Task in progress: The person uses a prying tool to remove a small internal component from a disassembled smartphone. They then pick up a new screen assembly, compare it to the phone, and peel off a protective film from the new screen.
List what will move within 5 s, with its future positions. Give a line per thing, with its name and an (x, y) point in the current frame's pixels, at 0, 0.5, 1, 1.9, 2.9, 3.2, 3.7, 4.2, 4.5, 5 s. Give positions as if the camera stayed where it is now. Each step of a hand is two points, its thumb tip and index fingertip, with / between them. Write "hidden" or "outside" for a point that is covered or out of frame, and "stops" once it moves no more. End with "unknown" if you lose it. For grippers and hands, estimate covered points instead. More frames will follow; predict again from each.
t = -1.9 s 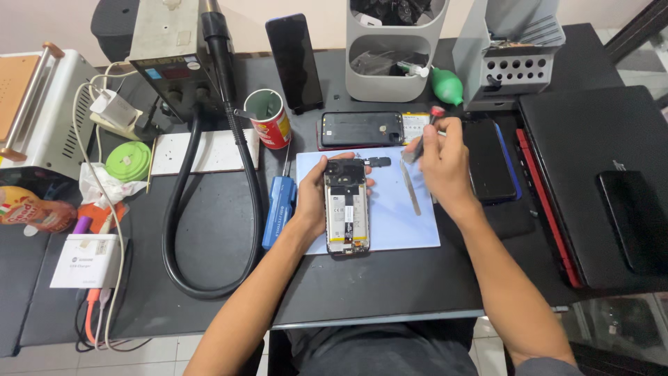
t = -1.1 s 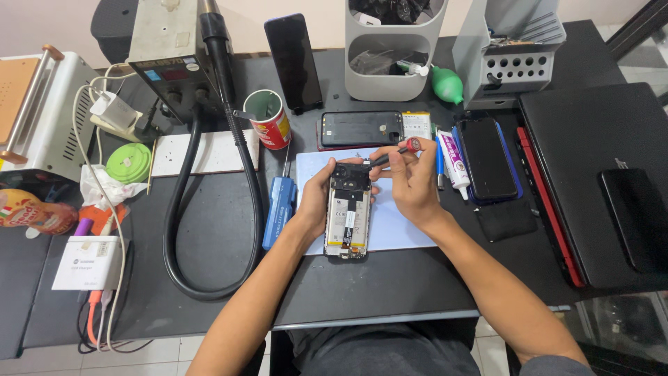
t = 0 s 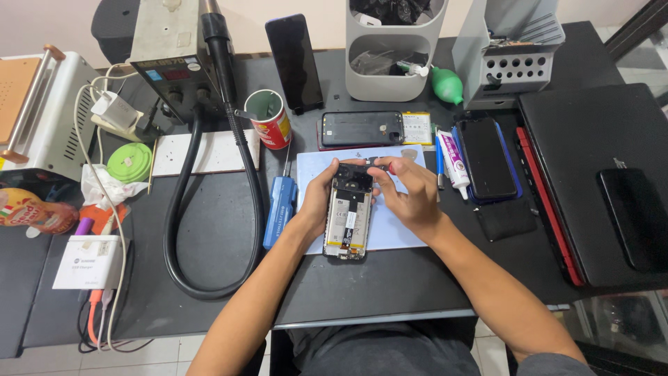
red-capped screwdriver: (384, 167) (388, 157) (379, 158) (388, 150) (365, 196) (362, 198) (363, 190) (375, 180) (400, 144) (396, 155)
right hand: (371, 173)/(394, 161) (374, 167)/(399, 144) (369, 174)/(388, 150) (383, 164)/(405, 128) (362, 198)/(364, 184) (359, 200)/(366, 186) (362, 193)/(362, 179) (364, 182)/(365, 168) (400, 146)/(392, 137) (388, 158)/(413, 140)

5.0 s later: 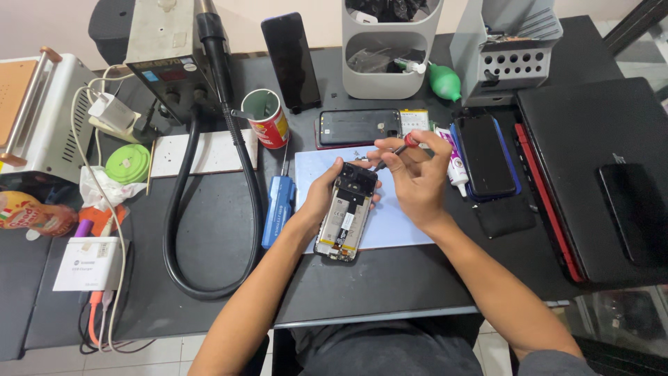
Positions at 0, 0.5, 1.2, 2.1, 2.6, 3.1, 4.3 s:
red-capped screwdriver: (395, 153) (388, 155) (384, 163) (375, 157) (375, 154) (373, 156) (361, 188)
right hand: (387, 156)/(411, 138) (379, 158)/(408, 146) (371, 166)/(396, 155) (364, 170)/(392, 145) (371, 169)/(390, 136) (368, 170)/(387, 136) (364, 191)/(360, 177)

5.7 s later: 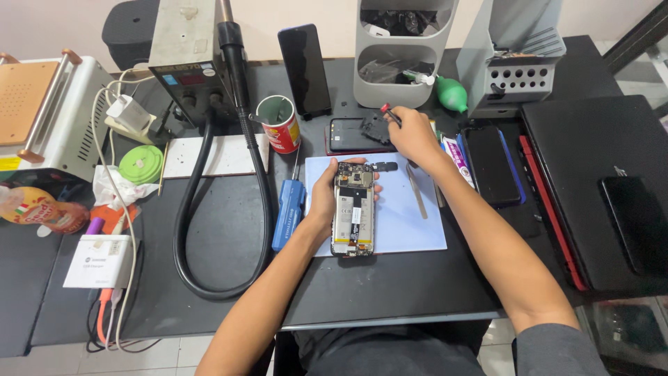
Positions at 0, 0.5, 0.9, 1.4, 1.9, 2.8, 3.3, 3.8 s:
disassembled smartphone: (354, 209) (340, 202) (335, 199) (333, 198) (326, 196) (314, 192) (317, 194) (320, 195)
red-capped screwdriver: (394, 117) (400, 129) (397, 141) (395, 143) (407, 134) (392, 165) (404, 155) (420, 140)
black plastic motherboard cover: (376, 128) (377, 144) (374, 146) (373, 154) (387, 140) (379, 134) stops
small black speaker module: (385, 166) (385, 166) (385, 166) (385, 166) (385, 166) (378, 168) (391, 161) (395, 155)
left hand: (334, 158)/(365, 160) (306, 156)/(337, 151) (298, 156)/(328, 148) (296, 152)/(327, 147) (283, 153)/(312, 146) (268, 151)/(300, 141) (272, 150)/(304, 142) (278, 151)/(309, 145)
right hand: (390, 117)/(384, 110) (387, 135)/(380, 136) (383, 146)/(386, 148) (386, 148)/(383, 147) (398, 132)/(401, 123) (385, 178)/(388, 163) (396, 170)/(400, 156) (404, 152)/(403, 156)

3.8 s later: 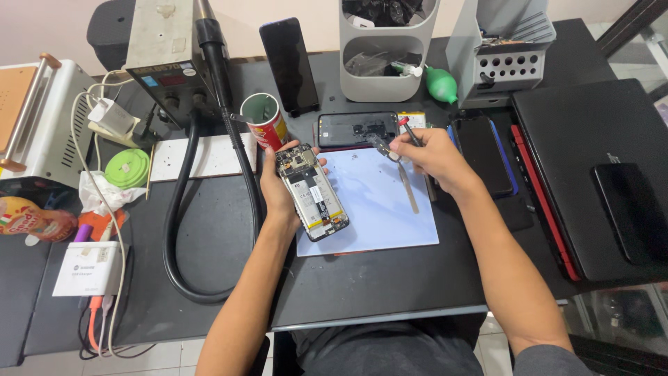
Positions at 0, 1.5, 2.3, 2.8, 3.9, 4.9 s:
red-capped screwdriver: (411, 133) (393, 143) (406, 139) (378, 147) (349, 177) (349, 169)
small black speaker module: (385, 149) (375, 155) (395, 146) (364, 153) (336, 181) (359, 173)
metal tweezers: (408, 189) (408, 189) (409, 192) (407, 204) stops
right hand: (395, 146)/(395, 150) (388, 149)/(385, 146) (408, 143)/(405, 137) (378, 152)/(379, 145) (358, 183)/(350, 176) (357, 173)/(355, 164)

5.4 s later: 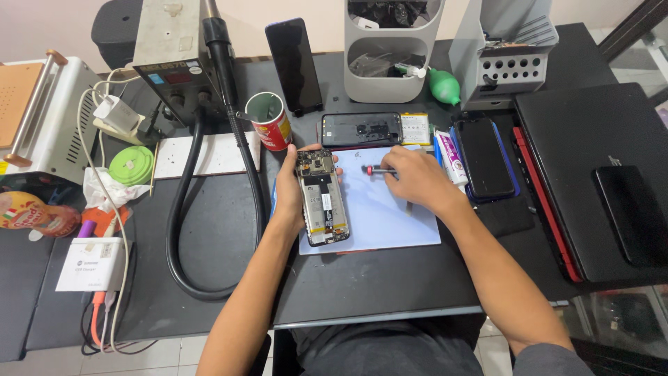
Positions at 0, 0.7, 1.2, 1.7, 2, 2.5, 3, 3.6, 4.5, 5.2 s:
disassembled smartphone: (323, 197) (323, 198) (323, 199) (328, 201) (325, 196) (316, 188) (359, 178) (355, 221) (350, 205) (350, 209)
red-capped screwdriver: (381, 170) (389, 155) (379, 166) (373, 177) (368, 184) (365, 183) (402, 150) (377, 159) (376, 160) (379, 155)
small black speaker module: (373, 169) (378, 157) (376, 158) (386, 156) stops
left hand: (289, 144)/(320, 146) (292, 146)/(323, 148) (294, 147)/(324, 149) (299, 148)/(328, 150) (286, 149)/(318, 145) (265, 157)/(292, 140) (311, 163)/(336, 154) (361, 203)/(371, 201) (349, 176)/(360, 181) (352, 172)/(366, 190)
right hand: (387, 175)/(386, 168) (391, 163)/(391, 152) (380, 172)/(387, 166) (372, 186)/(377, 184) (362, 191)/(357, 183) (351, 198)/(350, 198) (389, 145)/(379, 152) (365, 164)/(361, 173) (361, 165)/(365, 177) (372, 160)/(366, 165)

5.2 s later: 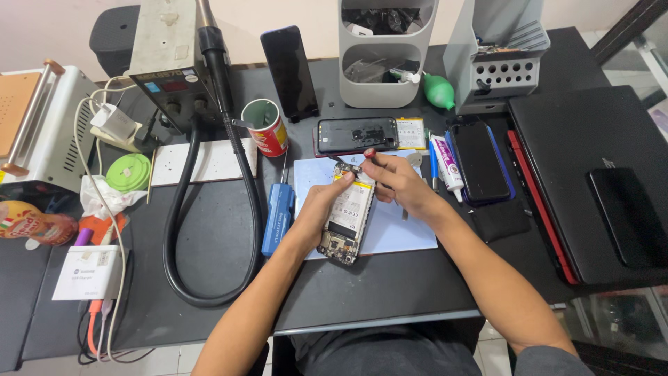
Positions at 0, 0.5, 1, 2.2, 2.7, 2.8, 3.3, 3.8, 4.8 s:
disassembled smartphone: (348, 214) (350, 212) (351, 210) (360, 204) (349, 199) (345, 195) (345, 194) (343, 194) (332, 196)
red-capped screwdriver: (376, 160) (376, 161) (380, 156) (385, 153) (409, 139) (420, 135) (424, 147) (424, 169) (424, 169)
left hand: (349, 177)/(363, 194) (349, 177)/(363, 194) (344, 174)/(361, 188) (352, 182)/(363, 179) (344, 181)/(352, 173) (340, 179)/(348, 171) (339, 179)/(346, 171) (336, 177)/(344, 170) (337, 171)/(354, 172)
right hand: (368, 165)/(363, 170) (362, 171)/(365, 175) (365, 168)/(367, 170) (371, 163)/(372, 160) (404, 141)/(399, 134) (419, 141)/(420, 132) (421, 155)/(430, 152) (440, 138)/(446, 139) (461, 146)/(489, 129)

